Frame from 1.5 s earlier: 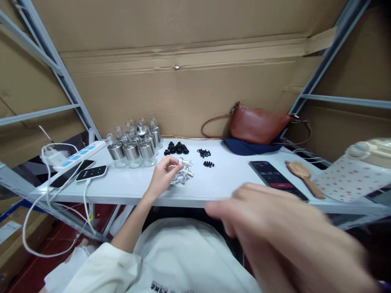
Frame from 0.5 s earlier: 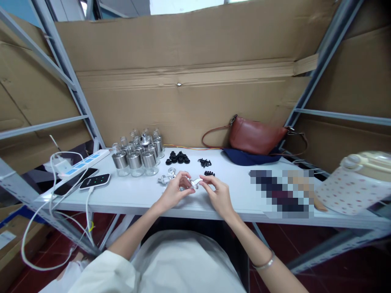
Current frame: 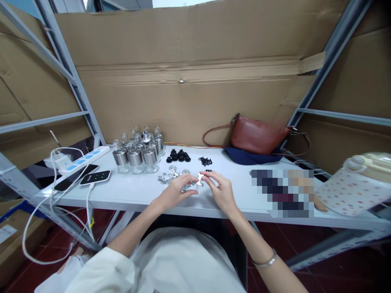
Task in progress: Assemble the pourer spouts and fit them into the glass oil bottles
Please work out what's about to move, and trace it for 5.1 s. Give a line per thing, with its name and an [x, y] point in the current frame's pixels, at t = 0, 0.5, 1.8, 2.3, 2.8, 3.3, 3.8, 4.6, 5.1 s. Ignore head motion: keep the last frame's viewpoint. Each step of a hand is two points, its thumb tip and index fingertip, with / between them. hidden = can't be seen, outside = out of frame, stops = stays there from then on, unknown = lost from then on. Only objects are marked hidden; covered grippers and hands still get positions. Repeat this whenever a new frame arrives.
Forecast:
small black nozzle insert: hidden [215, 173] [205, 176] [204, 176] [203, 176] [203, 175] [202, 175] hidden hidden
right hand: [203, 177]/[198, 176] [222, 177]/[215, 172] [205, 178]/[207, 177] [205, 178]/[204, 179] [206, 178]/[203, 176] [206, 179]/[202, 170] [205, 176]/[205, 172] [205, 180]/[201, 183] [205, 176]/[211, 190]

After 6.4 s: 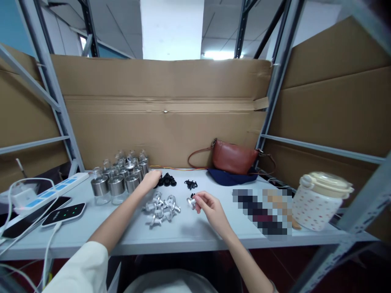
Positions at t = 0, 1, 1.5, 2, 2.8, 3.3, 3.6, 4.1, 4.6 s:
silver pourer spout: [192, 203] [192, 201] [188, 203] [184, 205] [186, 203] [189, 203] [188, 206] [189, 209] [190, 201]
black ribbed stopper: hidden [176, 200] [177, 203] [178, 207] [179, 204] [182, 204] [183, 206] [184, 210] [187, 204]
left hand: [163, 179]/[160, 177] [169, 198]/[172, 202] unknown

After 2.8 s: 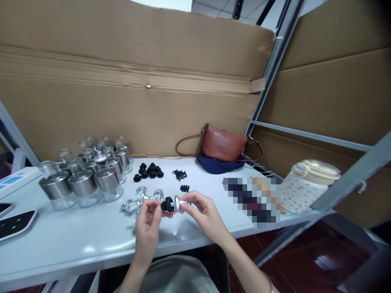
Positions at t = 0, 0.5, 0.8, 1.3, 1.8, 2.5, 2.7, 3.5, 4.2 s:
black ribbed stopper: [168, 205] [172, 205] [173, 208] [175, 212] [177, 203] [181, 208] [181, 208] [180, 213] [182, 207]
left hand: [160, 206]/[160, 208] [169, 211]/[167, 202] [172, 213]/[172, 205] [176, 215]/[177, 209] [177, 208]/[176, 200] [176, 208]/[174, 205] [177, 210]/[174, 205] [179, 219]/[174, 215] [181, 211]/[179, 201]
right hand: [181, 203]/[180, 204] [183, 205]/[181, 204] [183, 210]/[181, 207] [183, 211]/[182, 211] [185, 198]/[182, 193] [183, 210]/[178, 203] [182, 211]/[177, 203] [183, 217]/[177, 211] [183, 213]/[186, 205]

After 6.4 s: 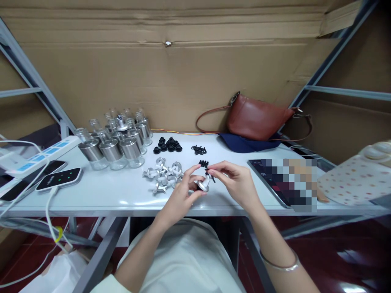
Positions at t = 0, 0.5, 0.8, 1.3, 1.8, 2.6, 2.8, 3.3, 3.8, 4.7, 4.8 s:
silver pourer spout: [204, 183] [202, 182] [202, 182] [202, 182] [195, 176] [196, 182] [195, 182] [195, 173] [198, 171] [204, 166] [205, 168]
black ribbed stopper: hidden hidden hidden [198, 188] hidden hidden hidden [195, 180] [198, 178] [207, 175] [207, 175]
black flip cap: [210, 175] [208, 174] [207, 173] [207, 174] [197, 167] [197, 172] [194, 172] [192, 163] [192, 166] [202, 157] [202, 158]
left hand: [203, 192]/[199, 167] [203, 191]/[204, 167] [203, 192]/[203, 167] [204, 192]/[206, 169] [199, 184]/[193, 165] [201, 190]/[193, 170] [201, 189]/[192, 171] [193, 181]/[191, 165] [196, 182]/[197, 169] [106, 132]/[97, 118] [109, 133]/[99, 122]
right hand: [209, 170]/[208, 171] [208, 171]/[203, 171] [209, 170]/[204, 170] [209, 172]/[205, 173] [200, 181]/[197, 169] [199, 184]/[195, 173] [198, 185]/[194, 173] [201, 184]/[193, 168] [204, 183]/[196, 169] [212, 179]/[204, 168] [213, 179]/[205, 170]

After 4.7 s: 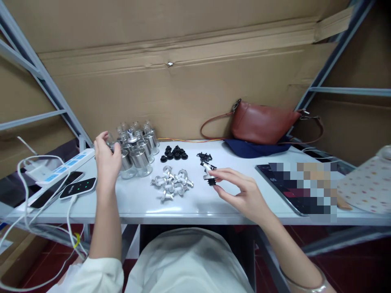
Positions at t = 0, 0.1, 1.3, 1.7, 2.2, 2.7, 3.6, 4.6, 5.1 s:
silver pourer spout: [208, 173] [209, 175] [225, 168] [215, 154] [201, 155] [202, 158] [200, 163] [99, 123] [112, 141]
black ribbed stopper: [211, 181] [212, 182] [225, 178] [216, 165] [201, 165] [201, 166] hidden hidden hidden
black flip cap: [205, 164] [206, 165] [224, 157] [214, 141] [202, 144] [204, 146] [203, 155] [90, 108] [110, 134]
glass oil bottle with steel sleeve: [124, 161] [124, 160] [196, 188] [198, 186] [201, 186] [199, 185] [198, 184] [115, 155] [123, 162]
left hand: [119, 144]/[111, 133] [121, 145]/[113, 136] [201, 174]/[192, 155] [214, 183]/[209, 167] [212, 191]/[205, 178] [213, 192]/[200, 177] [213, 189]/[199, 177] [130, 145]/[115, 145] [128, 155]/[119, 151]
right hand: [217, 185]/[208, 175] [217, 186]/[209, 176] [228, 178]/[221, 171] [213, 174]/[212, 154] [196, 177]/[197, 159] [195, 170]/[197, 162] [197, 171]/[193, 168] [216, 193]/[214, 180] [203, 199]/[198, 193]

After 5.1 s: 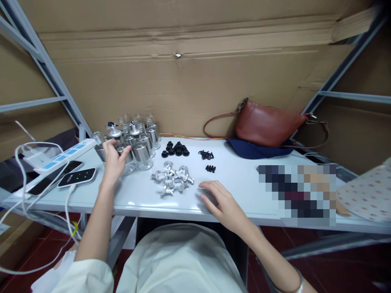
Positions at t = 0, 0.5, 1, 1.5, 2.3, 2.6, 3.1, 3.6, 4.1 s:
silver pourer spout: [188, 180] [188, 180] [188, 180] [188, 182] [201, 187] [206, 187] [207, 190] stops
left hand: [129, 147]/[120, 143] [129, 148]/[112, 136] [159, 163]/[162, 159] [191, 187]/[193, 178] [191, 196]/[205, 193] [202, 198]/[209, 185] [207, 204]/[212, 195] [207, 206]/[211, 197] [208, 208]/[212, 198]
right hand: [203, 196]/[199, 190] [199, 202]/[196, 200] [193, 218]/[193, 192] [194, 217]/[193, 190] [207, 190]/[205, 189] [213, 187]/[208, 187] [212, 186]/[208, 185] [214, 183]/[214, 171] [214, 184]/[214, 173]

